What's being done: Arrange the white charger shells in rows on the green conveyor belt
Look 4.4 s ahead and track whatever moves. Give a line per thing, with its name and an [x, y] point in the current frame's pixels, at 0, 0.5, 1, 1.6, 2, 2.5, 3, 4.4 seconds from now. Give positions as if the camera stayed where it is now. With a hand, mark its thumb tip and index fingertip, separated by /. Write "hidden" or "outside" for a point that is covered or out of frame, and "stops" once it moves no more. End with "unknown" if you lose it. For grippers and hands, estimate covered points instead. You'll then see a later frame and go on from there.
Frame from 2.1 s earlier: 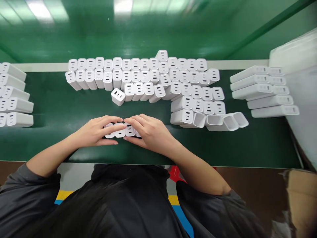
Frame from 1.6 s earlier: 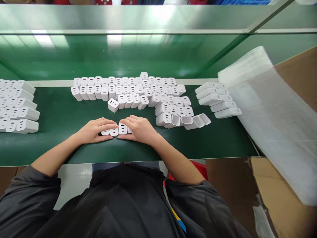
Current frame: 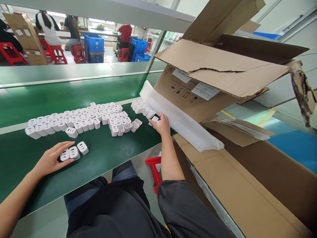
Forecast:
white charger shell: [64, 155] [64, 155] [65, 155] [51, 157] [40, 159] stops
pair of white charger shells: [136, 125] [136, 125] [136, 125] [134, 128] [134, 139] [99, 155] [94, 156] [90, 154]
white charger shell: [121, 130] [121, 130] [121, 130] [121, 130] [121, 130] [121, 130] [122, 131] [100, 160]
white charger shell: [128, 128] [128, 128] [128, 128] [128, 128] [128, 128] [128, 128] [128, 129] [112, 146]
left hand: [72, 158]/[74, 143] [72, 159]/[73, 142] [75, 159]/[76, 140] [78, 153]/[80, 144] [74, 157]/[76, 143] [105, 159]/[103, 144] [95, 158]/[101, 148] [103, 164]/[101, 157]
right hand: [149, 120]/[157, 113] [151, 120]/[161, 113] [154, 118]/[164, 112] [132, 130]/[131, 124] [131, 139]/[133, 133] [103, 147]/[100, 146] [122, 136]/[122, 132] [116, 141]/[112, 138]

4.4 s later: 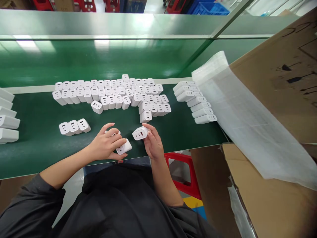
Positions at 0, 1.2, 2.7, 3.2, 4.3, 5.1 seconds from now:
white charger shell: [124, 147] [123, 139] [124, 134] [124, 136] [124, 136] [122, 135]
white charger shell: [140, 134] [136, 142] [134, 135] [133, 135] [132, 137] [128, 137]
left hand: [126, 151]/[125, 143] [125, 154]/[129, 125] [117, 144]/[122, 127] [123, 142]/[122, 131] [110, 146]/[122, 123] [123, 143]/[121, 126]
right hand: [148, 130]/[142, 124] [134, 148]/[129, 134] [125, 141]/[126, 125] [129, 141]/[129, 123] [126, 142]/[125, 125] [123, 140]/[121, 126]

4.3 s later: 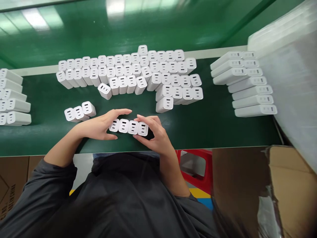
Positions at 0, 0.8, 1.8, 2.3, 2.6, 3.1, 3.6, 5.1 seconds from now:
white charger shell: [89, 109] [89, 109] hidden hidden hidden hidden [85, 114] hidden
pair of white charger shells: [119, 126] [123, 125] [108, 113] [100, 107] [100, 108] [96, 110] [95, 112] [89, 117]
white charger shell: [133, 127] [131, 125] [110, 107] [112, 107] [112, 107] [112, 107] [112, 107] [112, 114]
white charger shell: [143, 129] [138, 128] [145, 130] [247, 121] [237, 99] [228, 86] stops
left hand: [117, 136]/[132, 111] [131, 135]/[131, 115] [111, 112]/[110, 98] [107, 113]/[108, 92] [105, 113]/[106, 93] [102, 114]/[98, 98] [99, 119]/[95, 100] [95, 122]/[94, 108]
right hand: [135, 134]/[136, 115] [132, 131]/[131, 115] [136, 135]/[141, 116] [229, 112]/[247, 111] [221, 98]/[249, 93] [217, 94]/[250, 80] [218, 96]/[239, 79] [105, 122]/[100, 108]

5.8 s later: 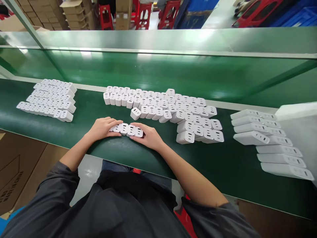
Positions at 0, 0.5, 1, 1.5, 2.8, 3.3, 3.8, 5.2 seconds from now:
pair of white charger shells: [120, 128] [84, 130] [54, 126] [54, 125] [47, 124] [44, 122] [33, 117] [33, 117]
white charger shell: [139, 133] [101, 131] [70, 130] [68, 128] [56, 126] [48, 120] stops
left hand: [122, 134]/[122, 123] [86, 136]/[86, 124] [38, 124]/[50, 117] [38, 120]/[34, 116] [16, 121]/[21, 118] [17, 121]/[11, 122] [13, 114]/[8, 117] [137, 121]/[141, 107]
right hand: [131, 136]/[130, 125] [96, 137]/[94, 127] [64, 136]/[65, 127] [66, 135]/[64, 125] [62, 136]/[54, 129] [59, 136]/[53, 128] [62, 149]/[59, 142] [152, 121]/[150, 112]

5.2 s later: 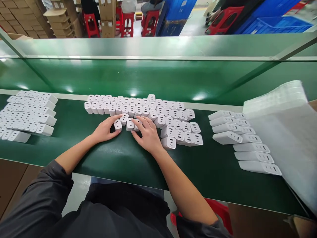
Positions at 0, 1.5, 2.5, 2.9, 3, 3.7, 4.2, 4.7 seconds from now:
white charger shell: [118, 124] [114, 134] [117, 140] [117, 142] [117, 142] [111, 137] [111, 137] [111, 140]
white charger shell: [124, 119] [121, 133] [125, 141] [125, 143] [126, 143] [118, 140] stops
white charger shell: [130, 124] [129, 134] [133, 144] [134, 145] [134, 145] [126, 142] stops
white charger shell: [137, 126] [137, 137] [141, 146] [142, 147] [143, 147] [134, 145] stops
left hand: [119, 130]/[122, 116] [125, 141]/[126, 127] [125, 145]/[128, 135] [125, 149]/[127, 137] [125, 149]/[128, 137] [113, 117]/[120, 118] [120, 127]/[124, 125] [121, 151]/[129, 136]
right hand: [134, 130]/[131, 121] [132, 143]/[131, 127] [136, 150]/[127, 134] [133, 153]/[128, 139] [133, 153]/[128, 140] [132, 154]/[127, 138] [134, 153]/[129, 137] [135, 153]/[130, 140]

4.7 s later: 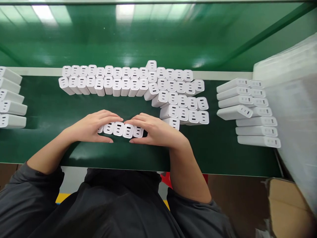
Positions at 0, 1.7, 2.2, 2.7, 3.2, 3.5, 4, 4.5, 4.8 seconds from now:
white charger shell: [138, 132] [251, 111] [287, 114] [265, 115] [248, 117] stops
right hand: [130, 140]/[124, 126] [232, 110]/[246, 101] [239, 108]/[254, 98] [234, 114]/[235, 102] [224, 114]/[218, 105] [221, 114]/[213, 105] [136, 138]/[131, 119] [123, 144]/[119, 121] [122, 144]/[119, 123]

